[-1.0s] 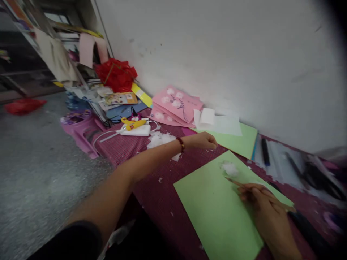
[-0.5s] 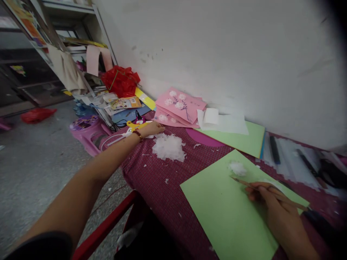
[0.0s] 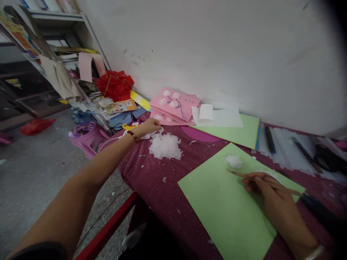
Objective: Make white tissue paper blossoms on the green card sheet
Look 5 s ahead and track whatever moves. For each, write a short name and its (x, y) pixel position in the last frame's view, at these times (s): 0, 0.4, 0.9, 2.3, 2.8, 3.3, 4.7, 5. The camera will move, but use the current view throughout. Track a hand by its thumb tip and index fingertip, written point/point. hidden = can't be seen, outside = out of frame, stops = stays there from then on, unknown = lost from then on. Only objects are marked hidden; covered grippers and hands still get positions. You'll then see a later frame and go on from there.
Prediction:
wooden stick tool: (264, 183) (269, 181) (266, 176) (245, 181) hidden hidden (269, 177) (271, 178)
small white tissue piece: (161, 130) (214, 158) (233, 158) hidden hidden hidden hidden hidden
left hand: (161, 130)/(159, 131) (212, 156)/(213, 156) (227, 160)/(228, 161) (224, 154)/(224, 154) (195, 156)/(192, 159) (160, 135)/(157, 136) (221, 162)/(225, 161) (215, 161)/(223, 164)
right hand: (252, 175)/(247, 177) (261, 174)/(255, 177) (258, 169)/(251, 171) (245, 182)/(237, 179) unknown

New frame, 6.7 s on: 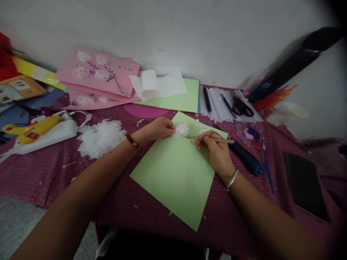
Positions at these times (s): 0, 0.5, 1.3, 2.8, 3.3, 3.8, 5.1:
wooden stick tool: (210, 139) (208, 141) (191, 151) hidden hidden (208, 143) (202, 138)
small white tissue piece: hidden hidden hidden hidden hidden (87, 122) (179, 133)
left hand: (173, 134)/(173, 137) (175, 133)/(177, 137) (171, 124)/(170, 127) (68, 132)/(73, 133) (78, 134)/(83, 131) (83, 121)/(82, 126) (175, 134)/(178, 137)
right hand: (204, 136)/(200, 139) (201, 138)/(197, 142) (189, 150)/(184, 150) unknown

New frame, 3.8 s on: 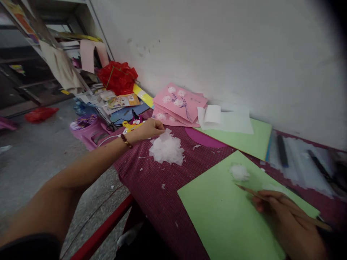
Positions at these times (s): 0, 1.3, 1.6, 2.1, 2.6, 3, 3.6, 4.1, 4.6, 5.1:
wooden stick tool: (282, 207) (273, 195) (273, 195) (263, 197) (254, 199) (253, 201) (247, 202) (277, 209) (288, 206) (284, 205)
small white tissue piece: (165, 133) (238, 173) (238, 172) (237, 172) hidden hidden hidden hidden hidden hidden
left hand: (164, 132)/(162, 134) (233, 172)/(235, 177) (232, 172)/(236, 173) (232, 171)/(235, 169) (231, 161)/(232, 164) (232, 162)/(232, 164) (232, 162)/(233, 164) (235, 160)/(232, 162) (240, 160)/(239, 162) (261, 163)/(243, 167)
right hand: (267, 196)/(261, 196) (268, 190)/(256, 187) (270, 191)/(259, 187) (259, 194)/(248, 191) (251, 199)/(243, 190) (249, 200)/(241, 192) (245, 200)/(235, 190) (266, 201)/(257, 201) (277, 197)/(269, 195) (274, 196)/(265, 195)

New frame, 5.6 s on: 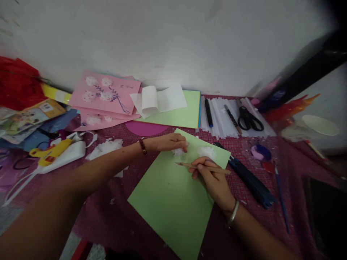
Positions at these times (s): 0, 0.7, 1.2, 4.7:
wooden stick tool: (203, 168) (216, 160) (227, 167) outside
left hand: (189, 144)/(186, 153) (188, 143)/(183, 146) (188, 155)/(190, 154) outside
right hand: (197, 164)/(193, 166) (214, 158)/(211, 157) (224, 156)/(224, 155) outside

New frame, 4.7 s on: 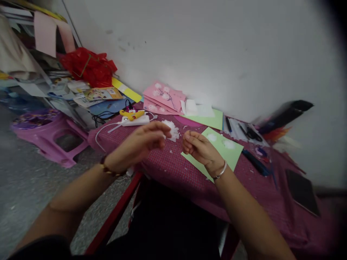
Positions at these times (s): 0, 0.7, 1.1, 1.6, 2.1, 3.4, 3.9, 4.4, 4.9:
wooden stick tool: (190, 139) (233, 158) (234, 166) (253, 160) (247, 153) (230, 157) (231, 157) (231, 156) (243, 152)
green card sheet: (213, 154) (213, 154) (213, 154) (213, 154) (215, 158) (209, 165) stops
left hand: (166, 138)/(170, 132) (166, 141)/(166, 143) (173, 129)/(171, 131) (187, 138)/(194, 132) (197, 165)/(204, 167) (206, 147)/(203, 143) (206, 143)/(207, 143) (198, 139)/(203, 135) (203, 180)/(201, 181)
right hand: (185, 136)/(189, 144) (224, 160)/(221, 157) (225, 168)/(221, 163) (246, 164)/(240, 160) (240, 152)/(236, 153) (224, 157)/(221, 156) (225, 157)/(222, 156) (225, 156)/(221, 157) (235, 152)/(232, 153)

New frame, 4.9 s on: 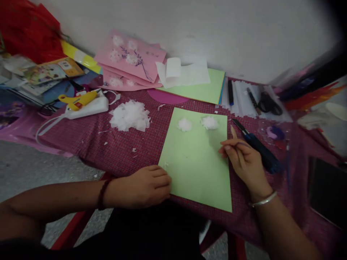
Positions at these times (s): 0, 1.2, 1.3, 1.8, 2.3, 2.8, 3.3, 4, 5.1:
wooden stick tool: (237, 146) (239, 146) (239, 147) (235, 148) (190, 147) (202, 134) (202, 135) (201, 137) (204, 135)
left hand: (166, 195)/(166, 194) (180, 137)/(180, 139) (183, 140)/(181, 142) (174, 127)/(185, 124) (179, 124)/(180, 126) (172, 126)/(181, 123) (141, 83)/(145, 79) (140, 127)/(141, 130) (177, 127)/(181, 128)
right hand: (225, 146)/(221, 146) (240, 145)/(225, 137) (240, 147)/(226, 139) (238, 146)/(223, 140) (187, 149)/(178, 143) (197, 133)/(192, 131) (195, 133)/(190, 132) (193, 134)/(189, 132) (199, 132)/(194, 132)

